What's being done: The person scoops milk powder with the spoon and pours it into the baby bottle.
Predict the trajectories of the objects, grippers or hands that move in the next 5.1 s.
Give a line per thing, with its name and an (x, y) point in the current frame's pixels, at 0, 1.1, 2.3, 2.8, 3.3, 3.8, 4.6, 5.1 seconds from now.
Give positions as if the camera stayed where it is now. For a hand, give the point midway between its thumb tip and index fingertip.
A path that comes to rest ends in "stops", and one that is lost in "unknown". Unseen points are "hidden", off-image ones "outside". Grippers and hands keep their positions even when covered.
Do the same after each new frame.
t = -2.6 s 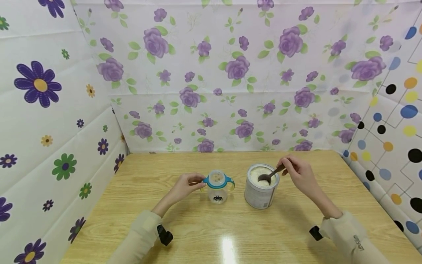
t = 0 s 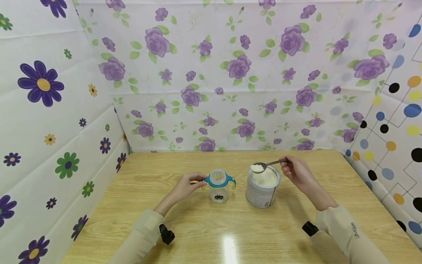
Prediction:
dark brown spoon: (270, 164) (257, 160) (245, 161) (239, 161) (234, 163) (231, 166) (226, 171) (223, 178)
right hand: (278, 156) (266, 151) (255, 152) (250, 152) (244, 154) (238, 156) (226, 165) (222, 180)

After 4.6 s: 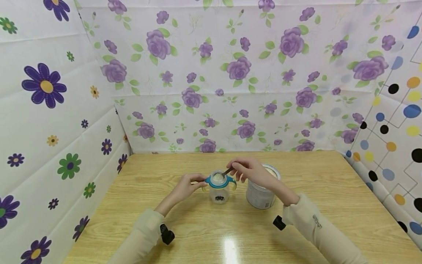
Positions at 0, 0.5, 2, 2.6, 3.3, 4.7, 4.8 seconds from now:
dark brown spoon: (227, 172) (223, 178) (229, 167) (237, 162) (245, 161) (265, 161) (266, 162)
right hand: (226, 165) (222, 181) (235, 158) (245, 152) (254, 150) (275, 149) (276, 149)

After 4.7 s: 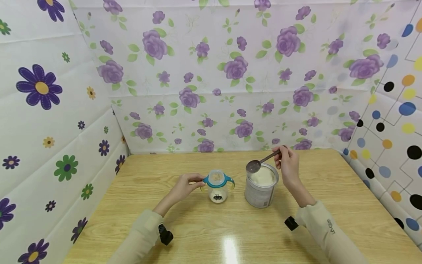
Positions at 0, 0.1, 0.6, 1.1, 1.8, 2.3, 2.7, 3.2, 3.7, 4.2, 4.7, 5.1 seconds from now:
dark brown spoon: (263, 160) (264, 161) (266, 163) (262, 166) (261, 171) (264, 169) (267, 167) (268, 164) (264, 160) (259, 159) (253, 159) (249, 160)
right hand: (273, 148) (273, 148) (271, 150) (262, 156) (262, 159) (271, 156) (274, 155) (275, 155) (273, 152) (268, 151) (263, 151) (259, 152)

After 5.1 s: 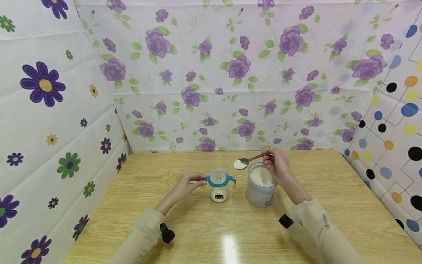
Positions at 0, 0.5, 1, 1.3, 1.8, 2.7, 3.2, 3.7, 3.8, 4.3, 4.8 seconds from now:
dark brown spoon: (251, 159) (248, 161) (243, 162) (239, 163) (233, 165) (229, 168) (225, 175) (227, 178) (227, 178) (228, 175) (229, 173)
right hand: (261, 151) (257, 152) (253, 153) (249, 154) (243, 154) (231, 160) (223, 176) (225, 179) (226, 178) (229, 173) (232, 171)

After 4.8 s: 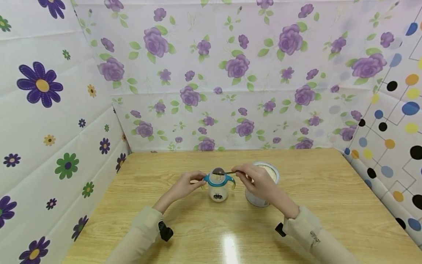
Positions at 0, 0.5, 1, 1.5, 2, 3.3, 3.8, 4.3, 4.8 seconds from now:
dark brown spoon: (228, 173) (230, 171) (230, 169) (231, 167) (231, 167) (240, 164) (243, 163) (249, 161) (257, 161)
right hand: (231, 171) (234, 167) (235, 164) (238, 161) (243, 158) (251, 155) (254, 153) (261, 152) (267, 150)

